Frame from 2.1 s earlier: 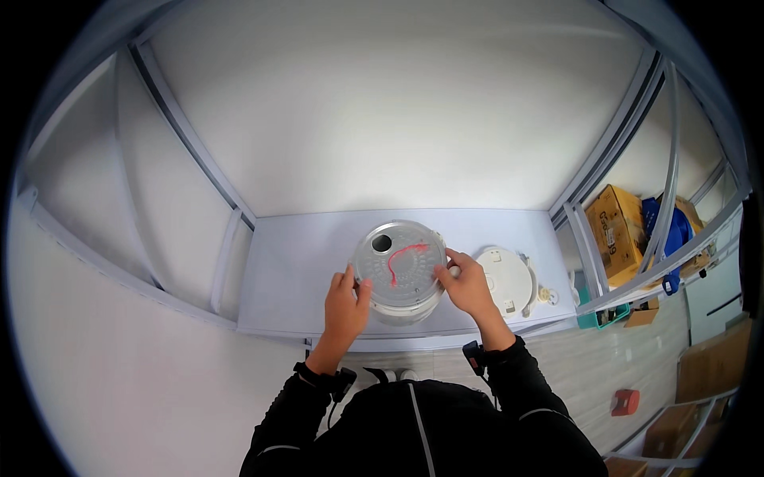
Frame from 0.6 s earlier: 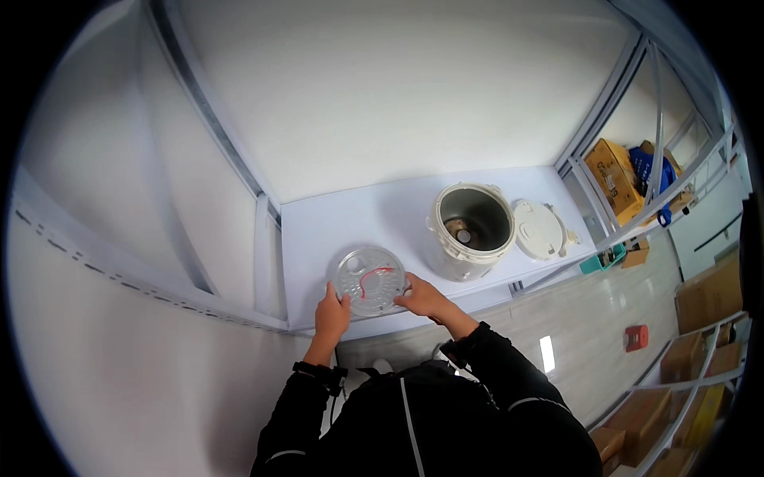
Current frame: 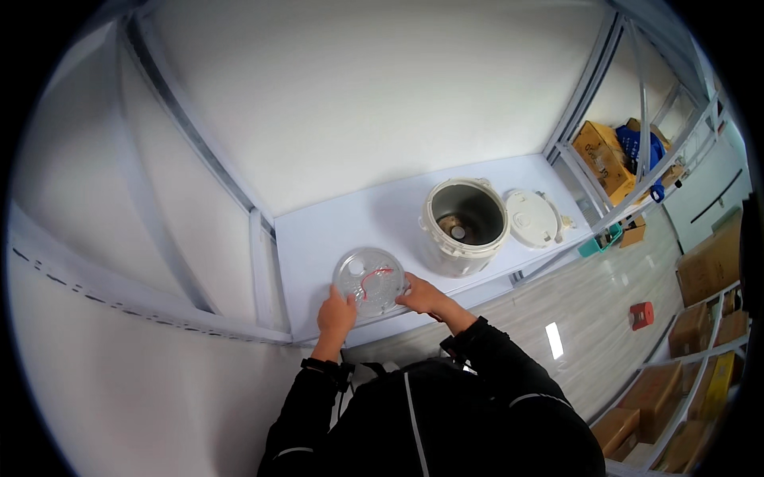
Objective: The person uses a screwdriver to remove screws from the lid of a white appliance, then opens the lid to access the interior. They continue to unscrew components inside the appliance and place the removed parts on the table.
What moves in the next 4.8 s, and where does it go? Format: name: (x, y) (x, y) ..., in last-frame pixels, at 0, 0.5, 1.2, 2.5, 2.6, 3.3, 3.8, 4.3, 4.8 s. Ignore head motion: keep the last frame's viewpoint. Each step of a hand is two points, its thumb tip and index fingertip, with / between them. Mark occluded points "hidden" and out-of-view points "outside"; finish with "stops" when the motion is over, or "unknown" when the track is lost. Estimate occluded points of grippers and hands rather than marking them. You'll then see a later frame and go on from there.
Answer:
white rice cooker body: (463, 224) (463, 224) (466, 219) (452, 232) (450, 230) (438, 228) (453, 221) stops
red-handled screwdriver: hidden hidden (557, 277) (571, 271) (570, 270) (572, 271) (569, 267) (510, 249) hidden
left hand: (352, 298)/(332, 288) (359, 296)/(337, 282) (476, 261)/(475, 242) (461, 274)/(458, 254) (456, 272)/(455, 252) (477, 251)/(464, 236) (471, 264)/(464, 247) (472, 263)/(469, 242) (471, 267)/(469, 249)
right hand: (396, 302)/(398, 278) (397, 297)/(400, 270) (552, 272)/(558, 262) (573, 267)/(574, 255) (573, 266)/(574, 254) (576, 260)/(579, 250) (573, 254)/(576, 247) (500, 255)/(502, 240) (481, 267)/(479, 231)

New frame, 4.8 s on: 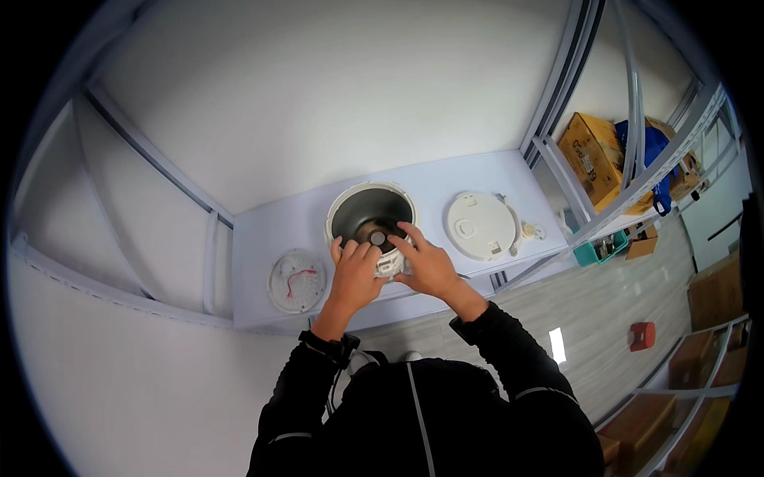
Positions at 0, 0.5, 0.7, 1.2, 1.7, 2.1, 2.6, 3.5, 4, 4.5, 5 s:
red-handled screwdriver: hidden hidden hidden (457, 277) (449, 273) (437, 287) (438, 288) (436, 285) stops
left hand: (385, 277)/(379, 259) (387, 274)/(378, 259) (386, 272)/(379, 258) (394, 266)/(381, 252) (401, 260)/(384, 249) (399, 261)/(384, 252) (399, 261)/(383, 250) (394, 262)/(380, 246) (398, 257)/(379, 247) stops
right hand: (398, 278)/(391, 241) (397, 274)/(395, 247) (398, 272)/(394, 241) (457, 265)/(452, 254) (474, 264)/(471, 264) (454, 299)/(458, 287) (447, 302)/(447, 290) (445, 301)/(444, 290) (444, 303)/(444, 290) (446, 303)/(444, 289) (444, 294)/(442, 283)

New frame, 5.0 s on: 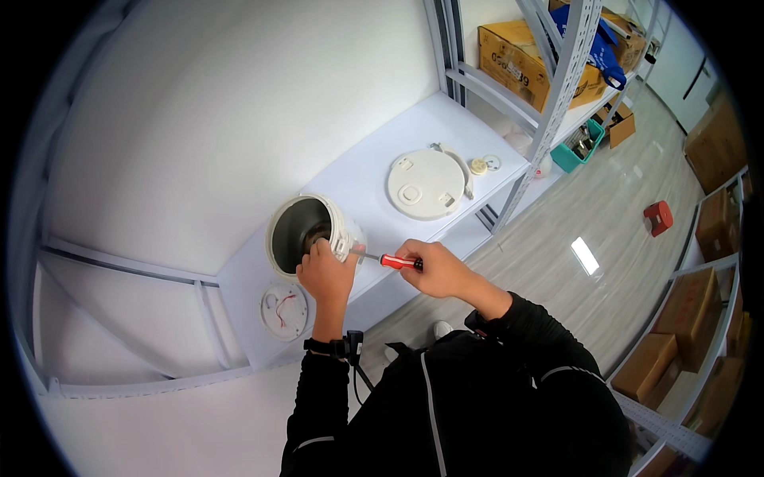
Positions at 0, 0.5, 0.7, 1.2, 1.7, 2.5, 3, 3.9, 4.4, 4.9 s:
left hand: (359, 249)/(330, 255) (361, 247)/(332, 253) (360, 248)/(332, 254) (357, 252)/(330, 253) (351, 251)/(329, 246) (371, 254)/(380, 258) (370, 256)/(380, 252) (392, 263)/(398, 260) (391, 262)/(392, 251) (391, 264)/(391, 250)
right hand: (403, 270)/(399, 260) (407, 266)/(394, 255) (407, 270)/(393, 260) (408, 259)/(411, 272) (409, 277)/(402, 262) (410, 292)/(397, 271) (410, 283)/(414, 271) (409, 287)/(407, 265) (412, 278)/(411, 264) (412, 276)/(409, 268)

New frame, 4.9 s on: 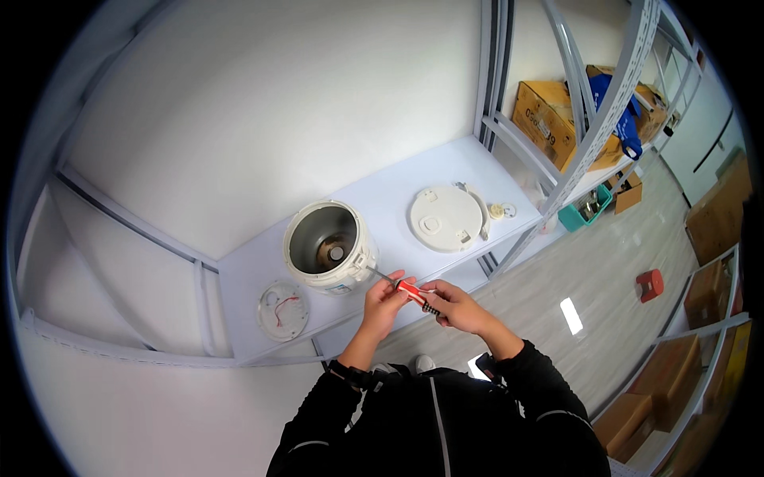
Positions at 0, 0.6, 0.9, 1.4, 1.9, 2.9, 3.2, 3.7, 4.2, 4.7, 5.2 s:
red-handled screwdriver: (408, 290) (412, 285) (413, 286) (416, 287) (434, 282) (494, 263) (501, 250) (506, 254) (501, 256) (494, 252) (493, 248)
small screw: hidden hidden hidden (379, 268) (398, 271) (421, 241) (434, 239) hidden hidden hidden hidden
left hand: (402, 286)/(403, 273) (405, 284)/(402, 269) (379, 269)/(385, 264) (373, 265)/(381, 261) (390, 266)/(395, 263) (434, 234)/(433, 237) (442, 235)/(435, 238) (449, 235)/(446, 236) (448, 242)/(448, 240) (443, 235)/(443, 231) (446, 242)/(445, 240)
right hand: (422, 299)/(419, 292) (421, 297)/(422, 282) (422, 297)/(423, 288) (423, 307)/(425, 284) (445, 297)/(446, 280) (504, 269)/(504, 266) (510, 256)/(510, 254) (514, 261)/(516, 258) (509, 263)/(511, 259) (502, 258)/(504, 255) (501, 255)/(503, 252)

